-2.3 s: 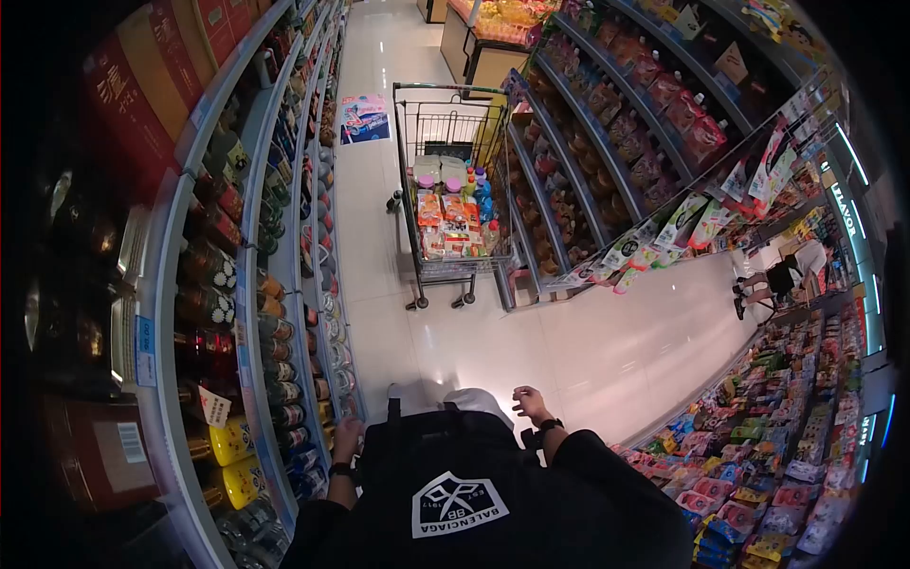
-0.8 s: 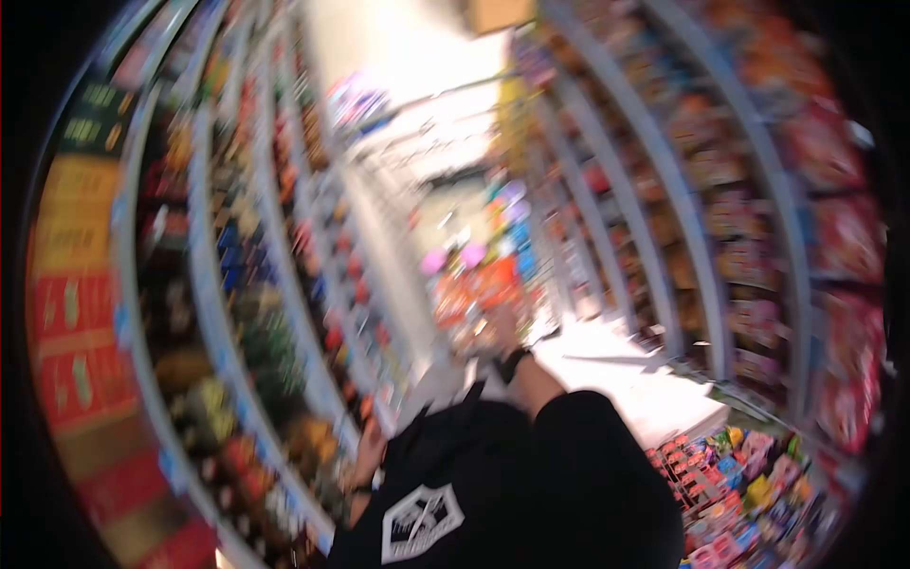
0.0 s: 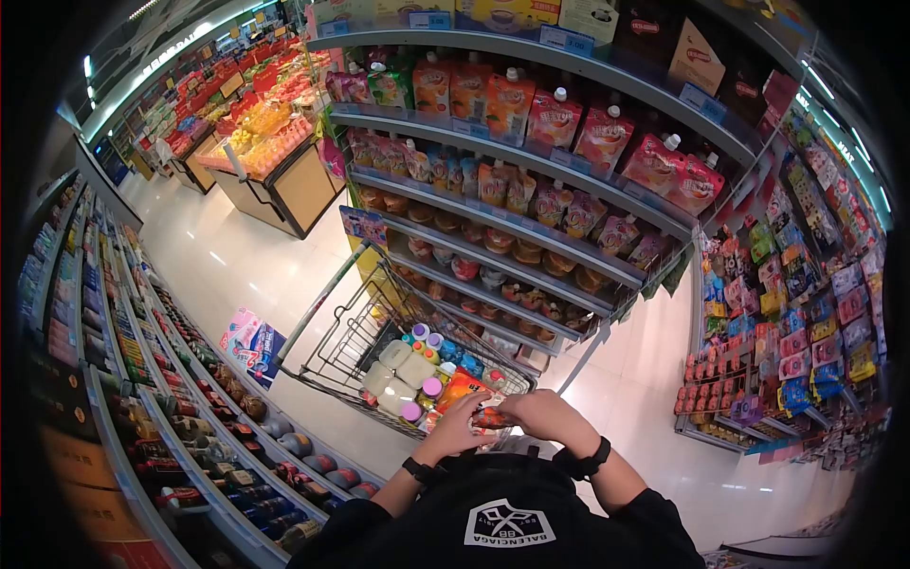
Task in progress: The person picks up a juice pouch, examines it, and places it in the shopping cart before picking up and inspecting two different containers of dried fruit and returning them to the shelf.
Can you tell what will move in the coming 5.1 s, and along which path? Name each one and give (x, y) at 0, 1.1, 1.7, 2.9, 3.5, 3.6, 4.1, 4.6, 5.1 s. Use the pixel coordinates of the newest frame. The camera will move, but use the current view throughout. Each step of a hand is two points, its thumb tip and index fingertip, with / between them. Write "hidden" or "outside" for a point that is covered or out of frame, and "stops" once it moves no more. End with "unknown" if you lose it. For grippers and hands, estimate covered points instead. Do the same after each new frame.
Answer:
orange juice pouch: (493, 417) (474, 378) (493, 362) (490, 359) (549, 351) (551, 351) (523, 368) (499, 350) (476, 358)
left hand: (495, 437)/(489, 397) (478, 365)/(473, 353) (476, 363)/(468, 339) (453, 337)/(508, 329) (526, 367)/(515, 328) (537, 373)/(529, 337) (533, 379)/(525, 356) (512, 394)/(486, 360) (488, 398)/(465, 375)
right hand: (510, 419)/(504, 412) (484, 404)/(488, 374) (489, 395)/(508, 365) (497, 435)/(501, 409) (567, 381)/(562, 353) (573, 378)/(563, 351) (543, 404)/(547, 359) (517, 372)/(512, 341) (507, 353)/(490, 324)

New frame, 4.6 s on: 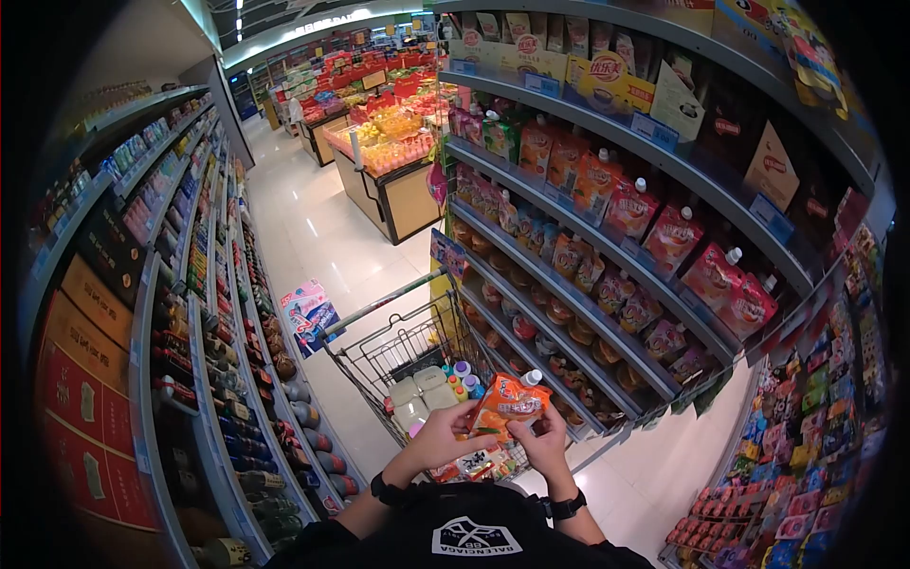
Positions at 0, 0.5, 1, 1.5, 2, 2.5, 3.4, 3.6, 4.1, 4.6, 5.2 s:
orange juice pouch: (509, 404) (487, 402) (536, 156) (528, 145) stops
orange juice pouch: hidden hidden (439, 458) (439, 458) (439, 458) (439, 458) (439, 458) (439, 458) (448, 463) (489, 444) (489, 477)
left hand: (494, 441)/(489, 404) (474, 437)/(465, 409) (435, 462)/(397, 421) (411, 478)/(377, 440) (398, 476)/(373, 441) (393, 477)/(378, 455) (431, 464)/(426, 442) (436, 456)/(442, 440) (446, 451)/(448, 451) (469, 435)/(467, 433) (464, 484)/(470, 457)
right hand: (509, 426)/(518, 398) (507, 405)/(504, 374) (546, 164)/(557, 147) (538, 147)/(543, 130) (530, 157)/(534, 137) (498, 432)/(496, 421) (564, 501)/(562, 501) (549, 523)/(550, 522) (486, 568)/(489, 568) (510, 528)/(516, 524) (483, 492)/(495, 471)

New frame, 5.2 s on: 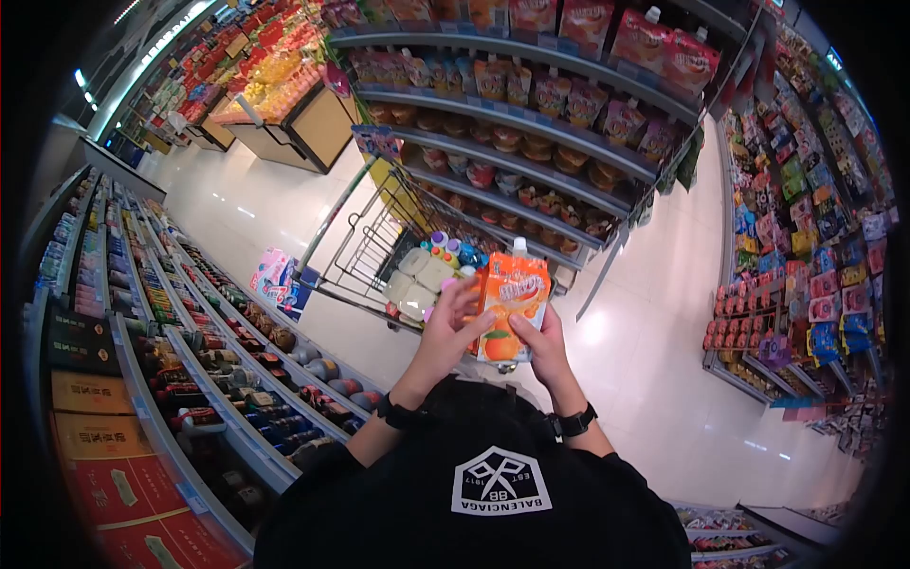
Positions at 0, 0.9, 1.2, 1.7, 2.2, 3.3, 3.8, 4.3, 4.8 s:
orange juice pouch: (512, 304) (427, 250) (388, 224) (413, 197) (370, 169) (420, 196) (417, 203) (386, 203) (443, 137)
left hand: (490, 314)/(482, 285) (390, 240)/(403, 229) (362, 209)/(375, 202) (368, 204)/(369, 172) (321, 161)/(359, 154) (338, 211)/(366, 163) (353, 222)/(376, 192) (335, 178)/(327, 166) (341, 206)/(324, 184)
right hand: (513, 317)/(514, 292) (416, 247)/(421, 233) (362, 224)/(386, 203) (375, 210)/(393, 199) (316, 227)/(314, 202) (378, 191)/(404, 170) (364, 195)/(397, 167) (335, 207)/(326, 181) (389, 129)/(401, 101)

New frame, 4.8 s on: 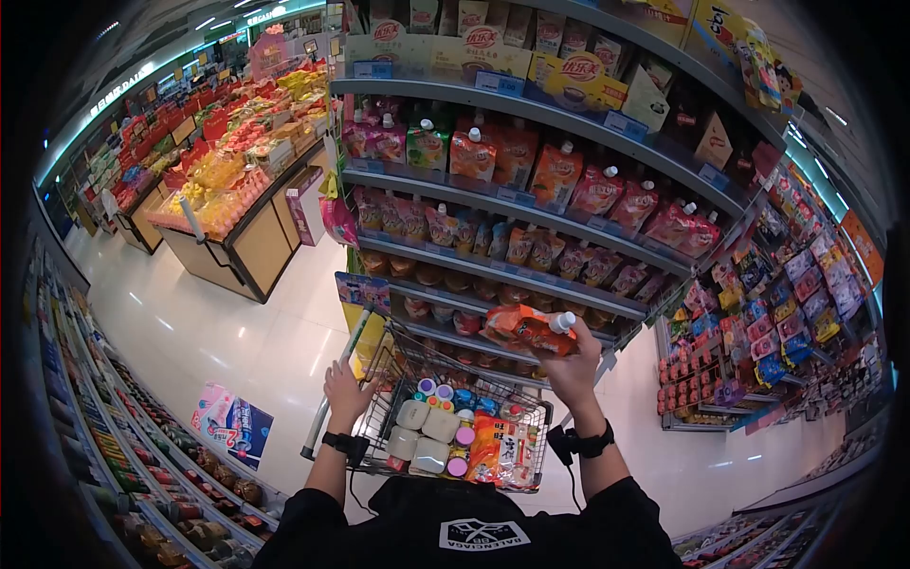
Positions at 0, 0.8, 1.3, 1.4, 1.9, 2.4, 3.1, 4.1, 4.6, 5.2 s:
metal shopping cart: (434, 420) (426, 411) (427, 404) (434, 406) (434, 412) (446, 412) (452, 425) (487, 442) (493, 439) (480, 443)
orange juice pouch: (529, 330) (529, 158) (525, 161) (523, 165) (515, 161) (507, 157) stops
left hand: (374, 385)/(345, 358) (338, 396)/(330, 400) (335, 391)/(327, 394) (336, 393)/(328, 396) (339, 393)/(331, 398) (341, 390)/(333, 396) (347, 406)/(338, 410) (382, 481)/(365, 474) (377, 469)/(356, 459) (370, 447)/(358, 450)
right hand: (529, 344)/(547, 318) (511, 163)/(520, 140) (516, 169)/(519, 152) (519, 175)/(519, 156) (524, 458)/(527, 445) (535, 533)/(539, 531) (537, 534)/(540, 531) (559, 546)/(556, 545) (563, 549)/(561, 548) (559, 541)/(558, 539)

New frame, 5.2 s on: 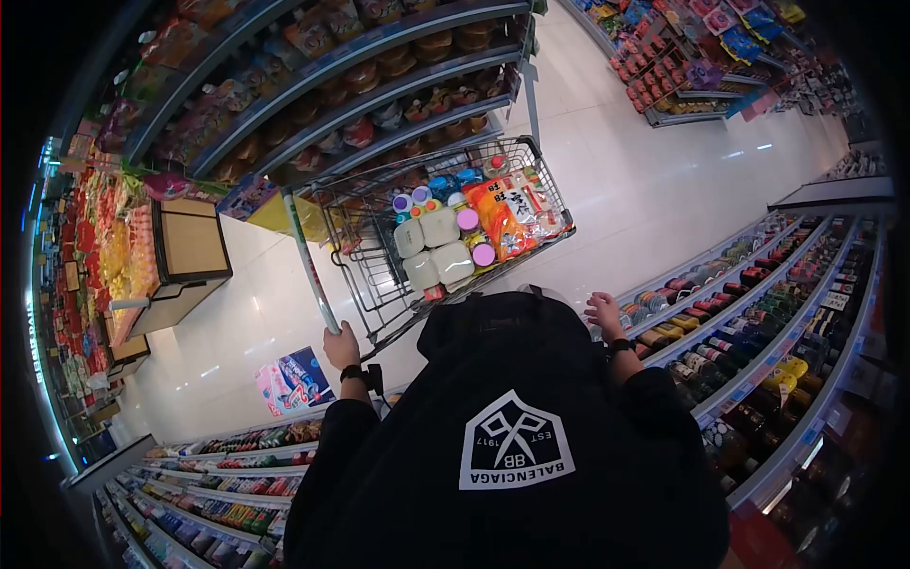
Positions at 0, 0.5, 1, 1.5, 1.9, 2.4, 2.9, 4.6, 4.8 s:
metal shopping cart: (434, 239) (416, 226) (411, 227) (413, 229) (417, 232) (429, 219) (456, 216) hidden (536, 210)
left hand: (344, 322)/(339, 332) (332, 315)/(327, 325) (333, 313)/(328, 321) (336, 309)/(340, 315) (338, 311)/(338, 325) (351, 329)/(330, 332) (427, 365)/(395, 366) unknown
right hand: (593, 297)/(591, 294) (566, 260)/(566, 257) (497, 236)/(501, 226) (472, 268)/(478, 254) (523, 253)/(528, 242) (554, 241)/(557, 226) (569, 245)/(563, 229) unknown

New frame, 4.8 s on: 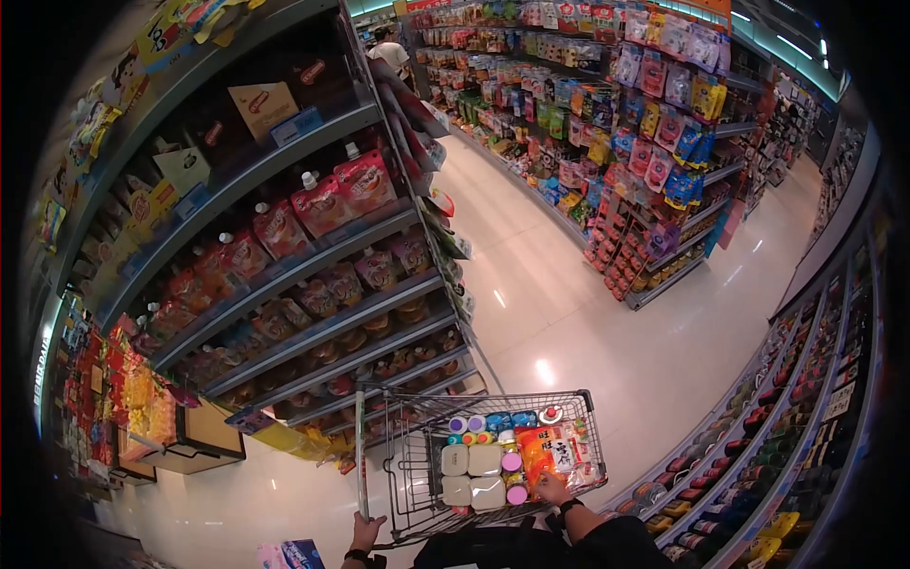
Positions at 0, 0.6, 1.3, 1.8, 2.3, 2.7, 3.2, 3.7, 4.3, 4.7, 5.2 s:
metal shopping cart: (481, 462) (519, 448) (562, 438) (592, 415) (615, 375) (637, 342) (663, 317) (674, 300) (665, 308) (673, 299) (737, 243)
dried fruit jar with pink lid: (516, 494) (516, 494) (516, 494) (516, 494) (516, 494) (516, 494) (516, 494) (516, 494) (693, 318) (701, 308) (750, 243)
left hand: (385, 518)/(367, 515) (427, 512)/(405, 506) (472, 502)/(449, 490) (499, 488)/(478, 466) (536, 443)/(516, 432) (569, 397)/(546, 386) (597, 351)/(589, 353) (629, 355)/(623, 355) (654, 368)/(639, 369) (684, 354)/(669, 355) (755, 255)/(744, 235)
right hand: (529, 488)/(539, 474) (543, 493)/(554, 471) (586, 487)/(581, 498) (616, 462)/(608, 474) (598, 444)/(600, 449) (641, 438)/(642, 438) (703, 425)/(701, 425) (719, 351)/(719, 349) (697, 323)/(692, 312) (703, 311)/(698, 303) (753, 243)/(743, 236)

